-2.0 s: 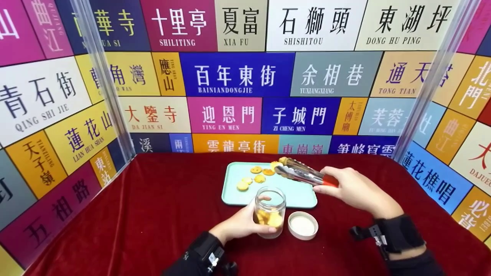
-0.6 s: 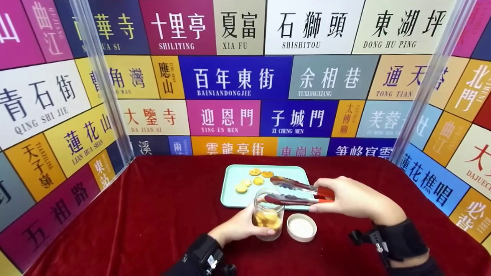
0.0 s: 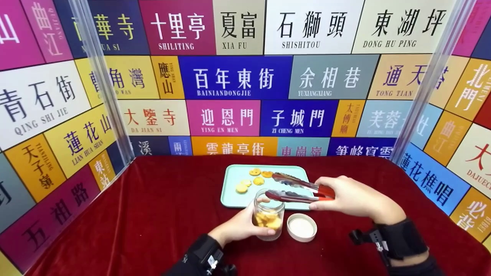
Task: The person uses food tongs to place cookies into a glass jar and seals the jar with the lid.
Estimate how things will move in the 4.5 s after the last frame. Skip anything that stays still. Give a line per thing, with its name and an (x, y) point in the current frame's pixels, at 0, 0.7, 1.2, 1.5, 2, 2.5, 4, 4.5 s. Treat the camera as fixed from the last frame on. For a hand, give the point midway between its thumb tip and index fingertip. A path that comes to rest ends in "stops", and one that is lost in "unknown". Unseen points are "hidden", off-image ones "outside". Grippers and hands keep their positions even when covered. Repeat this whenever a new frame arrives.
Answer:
metal tongs with red handles: (301, 189) (309, 181) (298, 193) (290, 192) (269, 186) (259, 187) (272, 185) (285, 187)
small round yellow cookie: (242, 189) (242, 189) (242, 189) (242, 189) (242, 189) (242, 189) (256, 179) (268, 177)
right hand: (316, 195) (323, 189) (310, 200) (303, 199) (287, 192) (275, 192) (290, 190) (304, 193)

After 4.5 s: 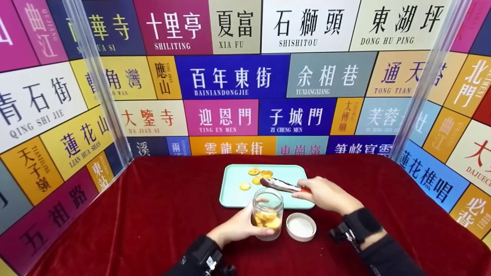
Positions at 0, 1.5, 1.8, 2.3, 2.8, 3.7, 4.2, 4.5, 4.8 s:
metal tongs with red handles: (284, 186) (292, 188) (290, 194) (290, 193) (289, 193) (289, 190) (299, 174) (301, 180) (297, 190)
small round yellow cookie: (266, 177) (269, 180) (267, 186) (267, 186) (269, 202) stops
right hand: (302, 192) (311, 195) (308, 200) (308, 200) (306, 199) (305, 195) (312, 184) (314, 188) (309, 197)

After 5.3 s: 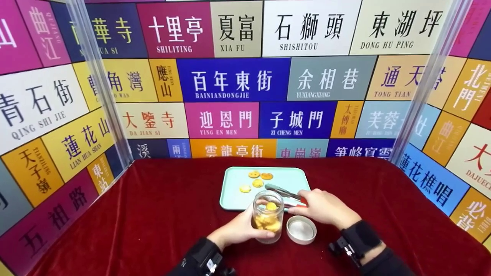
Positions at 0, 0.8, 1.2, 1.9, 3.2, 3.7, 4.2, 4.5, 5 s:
metal tongs with red handles: (287, 196) (264, 186) (261, 186) (258, 186) (262, 188) (269, 184) (282, 177) (288, 173) (295, 185)
small round yellow cookie: (245, 189) (245, 189) (249, 180) (251, 179) (252, 185) (256, 177) (267, 169) (269, 165) (271, 176)
right hand: (299, 204) (284, 186) (280, 184) (277, 186) (278, 190) (285, 188) (296, 183) (303, 181) (310, 191)

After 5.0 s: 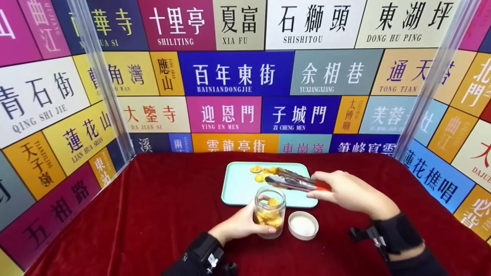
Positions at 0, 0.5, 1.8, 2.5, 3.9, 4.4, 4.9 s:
metal tongs with red handles: (298, 181) (297, 191) (301, 187) (310, 182) (288, 185) (278, 183) (275, 180)
small round yellow cookie: (273, 171) (271, 184) (273, 202) stops
right hand: (313, 187) (314, 198) (316, 192) (325, 187) (303, 190) (291, 187) (288, 183)

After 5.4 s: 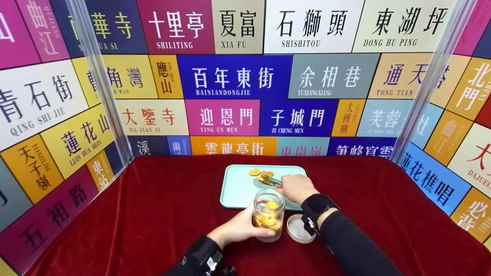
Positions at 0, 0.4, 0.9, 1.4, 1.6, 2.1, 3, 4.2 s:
metal tongs with red handles: (272, 182) (277, 181) (289, 171) (295, 166) (296, 167) (299, 179) (299, 194) (301, 191)
round golden cookie: (263, 177) (266, 176) (276, 164) (272, 160) (269, 161) (273, 171) (268, 191) (270, 205)
right hand: (286, 186) (290, 187) (302, 178) (311, 175) (312, 177) (314, 187) (317, 201) (317, 196)

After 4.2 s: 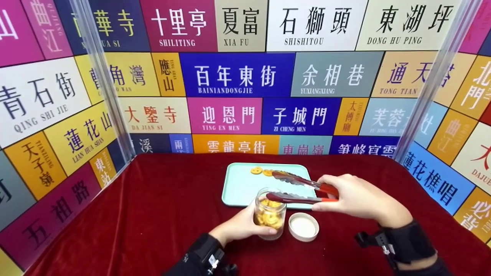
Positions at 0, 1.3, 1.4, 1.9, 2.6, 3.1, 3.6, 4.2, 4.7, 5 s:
metal tongs with red handles: (303, 189) (311, 186) (308, 188) (294, 182) (281, 176) (280, 174) (281, 175) (289, 171) (292, 168) (302, 163)
round orange-brown cookie: (269, 172) (269, 172) (269, 172) (269, 172) (269, 172) (273, 171) (275, 172) (277, 166) (273, 161) (278, 153)
right hand: (319, 195) (328, 195) (324, 196) (306, 187) (292, 184) (292, 180) (293, 180) (301, 176) (307, 177) (317, 174)

